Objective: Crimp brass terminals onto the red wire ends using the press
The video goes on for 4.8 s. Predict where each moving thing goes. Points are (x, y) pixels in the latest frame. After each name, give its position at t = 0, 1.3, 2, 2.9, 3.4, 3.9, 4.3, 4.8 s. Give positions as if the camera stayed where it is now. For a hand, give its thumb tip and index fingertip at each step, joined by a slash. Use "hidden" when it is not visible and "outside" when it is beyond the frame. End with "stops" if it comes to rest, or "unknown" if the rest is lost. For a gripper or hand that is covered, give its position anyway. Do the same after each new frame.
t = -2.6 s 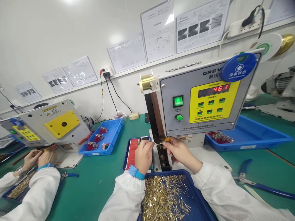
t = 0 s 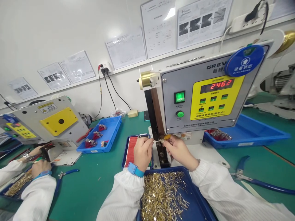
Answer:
brass terminal with short wires: (159, 141) (158, 141) (180, 143) hidden hidden hidden hidden hidden
right hand: (162, 139)/(165, 143) (162, 140)/(167, 145) (185, 141)/(178, 140) (172, 177)/(175, 176) (168, 188)/(170, 186) (170, 180)/(170, 179) (167, 176)/(167, 175) (165, 194)/(163, 181)

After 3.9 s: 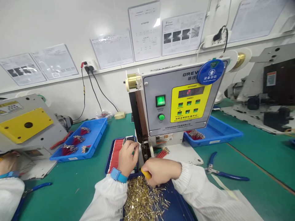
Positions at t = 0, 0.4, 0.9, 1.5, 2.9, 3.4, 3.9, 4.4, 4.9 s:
brass terminal: hidden hidden hidden (146, 178) (146, 149) (148, 147) (146, 146) stops
bunch of short wires: hidden hidden hidden hidden hidden (118, 146) (132, 151) stops
left hand: (137, 146)/(140, 145) (137, 146)/(140, 145) (138, 146)/(140, 146) (138, 146)/(140, 145) (114, 151)/(117, 150) (116, 147)/(120, 148) (128, 152)/(131, 154) (128, 150)/(131, 150) (128, 147)/(130, 149)
right hand: (153, 182)/(153, 181) (150, 179)/(150, 177) (148, 198)/(147, 184) (148, 178)/(150, 178) (145, 150)/(150, 152) (148, 148)/(150, 147) (145, 146)/(150, 147) stops

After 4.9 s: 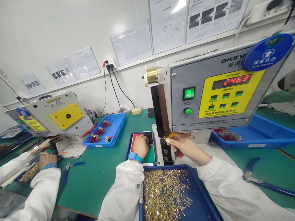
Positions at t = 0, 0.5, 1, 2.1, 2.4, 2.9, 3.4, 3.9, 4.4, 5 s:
bunch of short wires: (150, 144) (150, 144) (149, 143) (156, 137) (159, 138) stops
left hand: (146, 141)/(148, 142) (146, 137)/(149, 139) (145, 140)/(147, 142) (154, 138)/(157, 139) stops

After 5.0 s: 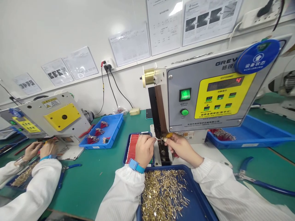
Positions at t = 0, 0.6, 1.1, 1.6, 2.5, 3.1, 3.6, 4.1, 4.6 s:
brass terminal: (163, 139) (163, 140) (163, 139) (163, 140) (163, 140) (162, 139) (162, 145) (162, 151) (163, 153)
bunch of short wires: (156, 139) (157, 139) (156, 139) (157, 139) (157, 139) (156, 139) (158, 145) (160, 152) (160, 157)
left hand: (154, 140)/(156, 139) (154, 140)/(157, 140) (154, 140)/(157, 140) (155, 140)/(157, 140) (154, 141)/(157, 140) (155, 141)/(157, 140) (145, 139)/(149, 135) (161, 149)/(163, 150) (163, 149)/(166, 150)

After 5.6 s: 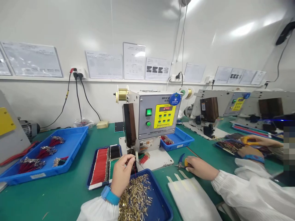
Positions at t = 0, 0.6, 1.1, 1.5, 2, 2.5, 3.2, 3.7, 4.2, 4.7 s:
blue-handled pliers: (183, 165) (183, 156) (142, 158) (139, 161) (140, 158) stops
brass terminal: (135, 157) (133, 156) (127, 154) (129, 157) stops
bunch of short wires: (135, 165) (133, 163) (126, 160) (127, 163) (127, 161) stops
left hand: (134, 157)/(136, 158) (132, 155)/(132, 155) (125, 152)/(125, 151) (126, 152)/(126, 153) (127, 152)/(126, 153) (127, 153)/(126, 153) stops
right hand: (188, 166)/(191, 169) (182, 155)/(188, 161) (141, 160)/(139, 158) (140, 163)/(140, 164) (140, 160)/(139, 158) stops

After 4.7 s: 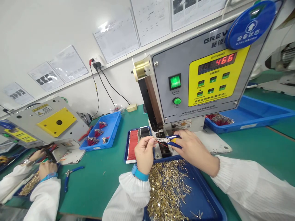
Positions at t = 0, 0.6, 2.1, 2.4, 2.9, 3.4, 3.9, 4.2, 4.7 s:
right hand: (170, 143)/(171, 141) (169, 145)/(174, 144) (170, 145)/(171, 143) (169, 145)/(170, 143) (169, 146)/(172, 147) stops

